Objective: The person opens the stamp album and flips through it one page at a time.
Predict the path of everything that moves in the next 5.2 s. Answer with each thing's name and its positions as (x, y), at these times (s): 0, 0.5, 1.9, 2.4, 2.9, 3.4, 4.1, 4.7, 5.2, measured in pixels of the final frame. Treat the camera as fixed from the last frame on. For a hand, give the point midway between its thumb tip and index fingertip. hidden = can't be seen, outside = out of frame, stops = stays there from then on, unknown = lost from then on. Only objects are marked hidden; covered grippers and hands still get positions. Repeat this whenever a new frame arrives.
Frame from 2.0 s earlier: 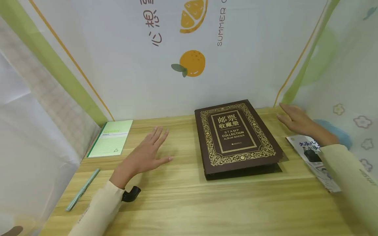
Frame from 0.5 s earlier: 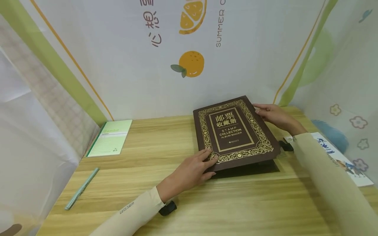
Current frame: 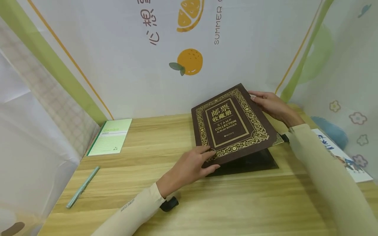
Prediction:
brown stamp album binder: (232, 125) (228, 119) (219, 123) (220, 124) (218, 130) (213, 136) (202, 140) (198, 141) (196, 142)
left hand: (218, 160) (236, 147) (235, 130) (233, 130) (223, 129) (209, 127) (188, 129) (179, 139) (170, 143)
right hand: (250, 93) (245, 87) (231, 77) (238, 89) (239, 111) (239, 123) unknown

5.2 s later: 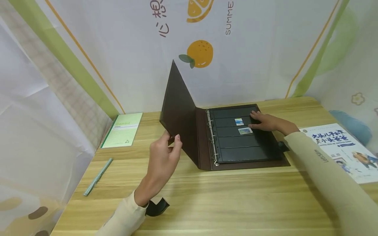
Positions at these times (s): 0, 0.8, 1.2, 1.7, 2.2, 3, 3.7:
left hand: (179, 136) (163, 140) (144, 128) (180, 150) (190, 154) stops

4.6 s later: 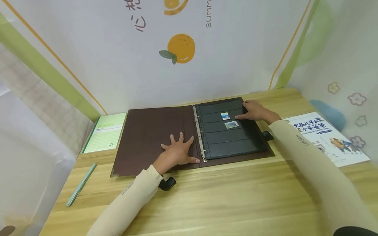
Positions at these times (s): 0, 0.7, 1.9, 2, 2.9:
black album page with two blue landscape stamps: (229, 128) (230, 128) (229, 121) (229, 120) (217, 112)
right hand: (241, 110) (238, 110) (240, 87) (240, 86) (218, 69)

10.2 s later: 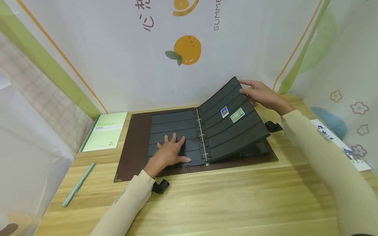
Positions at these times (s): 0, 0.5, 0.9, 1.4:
black album page with blue and green stamps: (232, 122) (224, 115) (216, 113) (208, 112)
right hand: (239, 83) (224, 73) (213, 69) (200, 70)

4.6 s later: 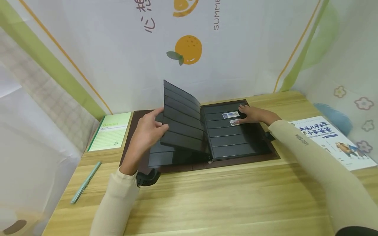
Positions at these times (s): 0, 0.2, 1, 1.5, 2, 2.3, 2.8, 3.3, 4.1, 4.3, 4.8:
black album page with blue and green stamps: (183, 121) (180, 125) (177, 135) stops
black album page with purple and brown stamps: (236, 130) (236, 130) (236, 130) (236, 130) (236, 130) (233, 129) (234, 129) (235, 128) (234, 122) (233, 121) (228, 116)
left hand: (164, 117) (157, 117) (152, 139) (154, 151) (192, 149) (194, 151) (194, 151) unknown
right hand: (237, 115) (237, 115) (238, 115) (237, 115) (243, 109) (243, 110) (241, 106) (245, 100) (243, 86) (240, 83) (233, 75)

